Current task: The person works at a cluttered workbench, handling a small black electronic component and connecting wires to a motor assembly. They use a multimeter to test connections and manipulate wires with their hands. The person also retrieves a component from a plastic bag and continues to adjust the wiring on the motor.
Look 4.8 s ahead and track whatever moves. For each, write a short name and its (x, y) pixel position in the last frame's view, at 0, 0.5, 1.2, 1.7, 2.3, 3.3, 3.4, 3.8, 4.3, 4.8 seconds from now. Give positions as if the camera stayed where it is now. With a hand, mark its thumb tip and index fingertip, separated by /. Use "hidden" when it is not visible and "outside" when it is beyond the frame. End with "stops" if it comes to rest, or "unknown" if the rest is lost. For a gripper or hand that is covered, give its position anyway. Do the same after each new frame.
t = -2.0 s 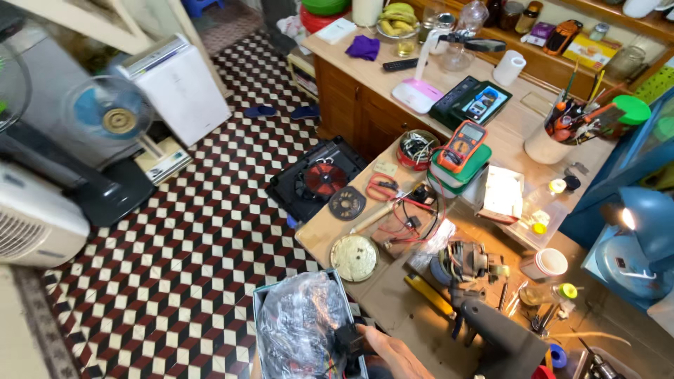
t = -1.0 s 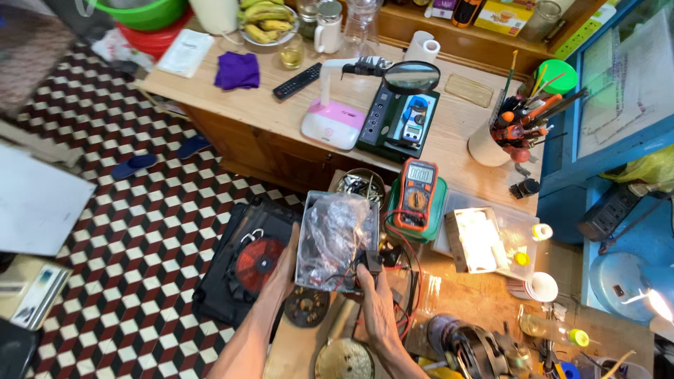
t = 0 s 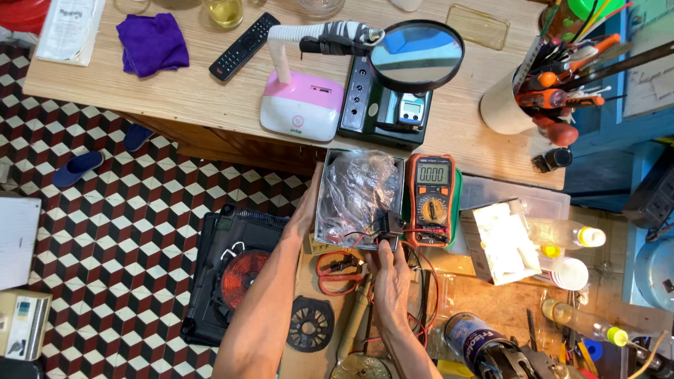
black capacitor with red and black wires: (390, 225) (383, 225) (427, 321) outside outside outside outside (310, 375) (303, 373) outside
red multimeter probe: (400, 296) (400, 296) (400, 296) (400, 296) (400, 296) (400, 296) (400, 296) (400, 296) (400, 296) (395, 276)
left hand: (317, 169)/(321, 169) (367, 238)/(363, 211) (442, 351)/(424, 303) outside/(476, 375) outside outside/(325, 375) (326, 378)/(321, 370) (314, 367)/(313, 354) (306, 368)/(311, 357) (310, 366)/(315, 351)
right hand: (387, 242)/(381, 233) (388, 344)/(386, 322) outside/(444, 364) outside outside outside outside (379, 364)/(373, 343) (373, 341)/(376, 336) (370, 285)/(380, 282)

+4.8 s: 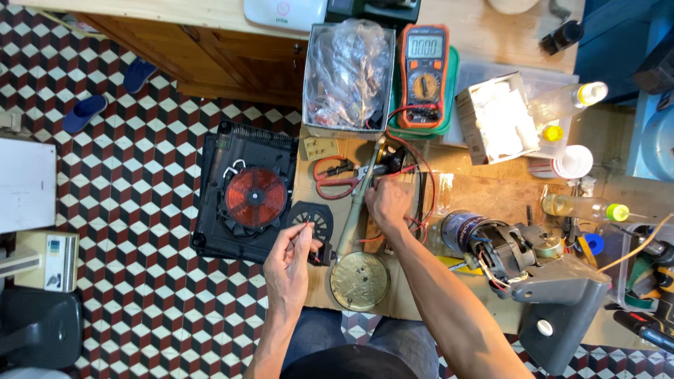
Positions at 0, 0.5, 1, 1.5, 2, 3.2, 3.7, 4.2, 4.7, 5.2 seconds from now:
black capacitor with red and black wires: (322, 254) (340, 256) (357, 266) (381, 282) (387, 293) hidden hidden hidden hidden hidden
red multimeter probe: (394, 175) (479, 146) (637, 164) (470, 256) (428, 257) (431, 270) (427, 262) (421, 257) (421, 260) (430, 262)
black multimeter probe: (421, 195) (467, 159) (591, 126) (439, 223) (399, 228) (407, 265) (404, 271) (401, 272) (401, 273) (406, 275)
left hand: (306, 235)/(312, 227) (333, 219)/(339, 218) (346, 224)/(354, 221) (377, 246)/(385, 228) (390, 249)/(397, 235) (413, 264)/(412, 258) (419, 269)/(415, 263) (415, 264)/(410, 260) (414, 265)/(411, 261) (424, 262)/(421, 259)
right hand: (371, 190)/(381, 187) (515, 192)/(504, 181) (591, 192)/(559, 176) (464, 265)/(450, 269) (420, 267)/(406, 261) (433, 265)/(415, 238) (434, 251)/(417, 233) (423, 247)/(412, 227) (424, 247)/(411, 230) (433, 246)/(417, 229)

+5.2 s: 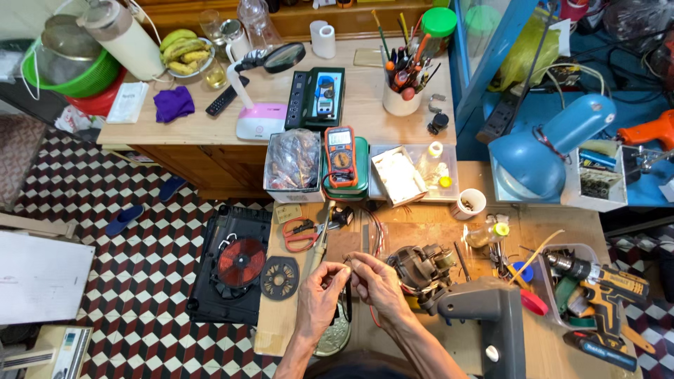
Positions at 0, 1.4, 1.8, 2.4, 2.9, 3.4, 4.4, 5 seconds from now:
black capacitor with red and black wires: hidden hidden hidden hidden hidden (301, 325) (438, 350) (445, 328)
red multimeter probe: (358, 278) (341, 260) (339, 259) (340, 258) (343, 286) (346, 277) (309, 276) (309, 276)
black multimeter probe: (349, 299) (333, 269) (332, 270) (332, 268) (331, 277) (343, 273) (365, 265) (365, 265)
left hand: (346, 271)/(347, 272) (335, 228)/(337, 231) (334, 227)/(336, 230) (335, 225)/(337, 229) (322, 240)/(323, 240) (273, 283)/(283, 281) (392, 295)/(398, 299) (407, 315)/(410, 310)
right hand: (357, 263)/(350, 255) (346, 225)/(338, 224) (345, 221)/(337, 223) (345, 222)/(337, 222) (333, 255)/(332, 249) (331, 286)/(335, 264) (453, 338)/(433, 332) (455, 312)/(437, 310)

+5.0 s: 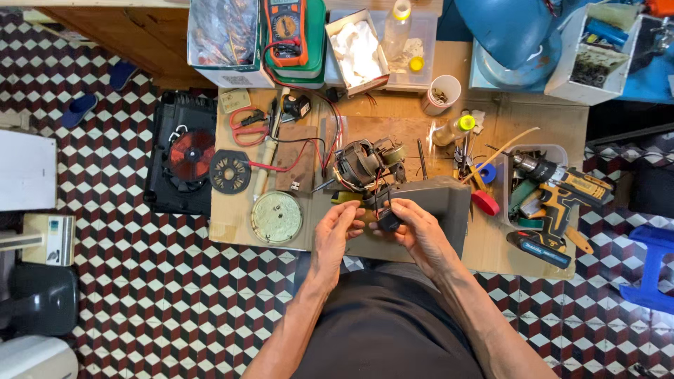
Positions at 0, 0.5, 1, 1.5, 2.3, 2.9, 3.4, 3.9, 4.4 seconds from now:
black capacitor with red and black wires: (389, 221) (413, 217) (414, 220) (406, 223) (407, 223) (409, 218) (402, 206) (398, 204) (393, 201)
left hand: (349, 208)/(357, 203) (391, 211)/(398, 210) (401, 218)/(403, 211) (397, 206)/(399, 201) (396, 203)/(394, 203) (394, 203)/(394, 203) (390, 214)/(395, 197) (396, 207)/(392, 191) (404, 213)/(384, 186)
right hand: (399, 205)/(385, 203) (425, 202)/(402, 204) (424, 203)/(404, 204) (420, 202)/(395, 206) (419, 200)/(395, 210) (423, 197)/(402, 203) (411, 213)/(417, 180) (402, 223)/(410, 184) (409, 213)/(406, 202)

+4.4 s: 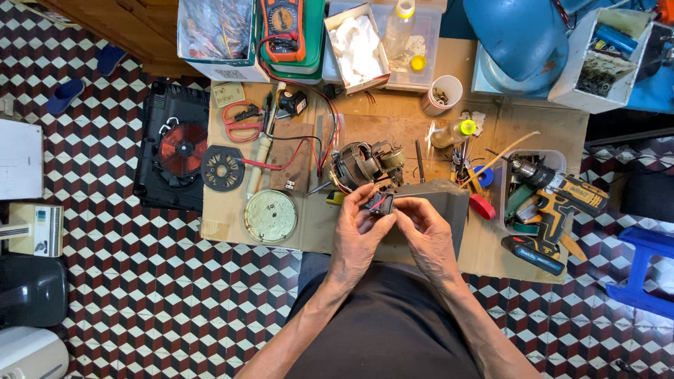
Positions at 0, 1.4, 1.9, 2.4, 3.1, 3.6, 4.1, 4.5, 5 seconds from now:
black capacitor with red and black wires: (381, 203) (374, 228) (375, 232) (380, 226) (357, 192) (359, 165) (375, 139) (371, 133) (379, 139)
left hand: (391, 217)/(373, 187) (376, 235)/(374, 208) (372, 239)/(372, 222) (372, 229)/(377, 213) (361, 212)/(347, 182) (364, 186)/(341, 142) (377, 159)/(363, 113) (346, 180)/(328, 111) (370, 123)/(376, 123)
right hand: (397, 216)/(396, 204) (378, 200)/(371, 194) (377, 208)/(372, 205) (389, 190)/(384, 191) (393, 188)/(383, 184) (381, 176)/(382, 163) (393, 141)/(397, 131) (386, 135)/(389, 122) (390, 134)/(389, 126)

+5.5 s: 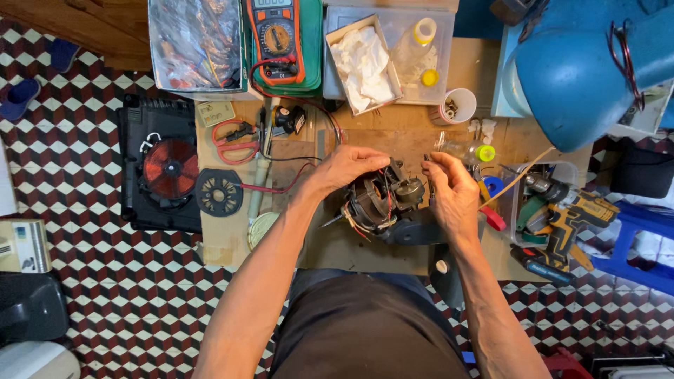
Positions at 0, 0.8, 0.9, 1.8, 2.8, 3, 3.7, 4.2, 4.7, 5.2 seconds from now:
black capacitor with red and black wires: (393, 172) (386, 170) (385, 169) (382, 163) (390, 173) (394, 173) (390, 171) (388, 172) (393, 171) (384, 167)
left hand: (383, 162)/(389, 162) (382, 162)/(381, 160) (381, 161)/(381, 160) (379, 148)/(378, 158) (383, 158)/(384, 157) (362, 153)/(365, 149) (351, 181)/(353, 173) (371, 180)/(373, 168) (384, 177)/(378, 172) (381, 175)/(379, 160)
right hand: (431, 168)/(429, 156) (423, 204)/(423, 187) (423, 204)/(423, 187) (423, 201)/(425, 185) (395, 181)/(398, 161) (398, 181)/(400, 156) (394, 176)/(396, 154) (401, 165)/(395, 157) (403, 168)/(399, 158) (430, 176)/(424, 163)

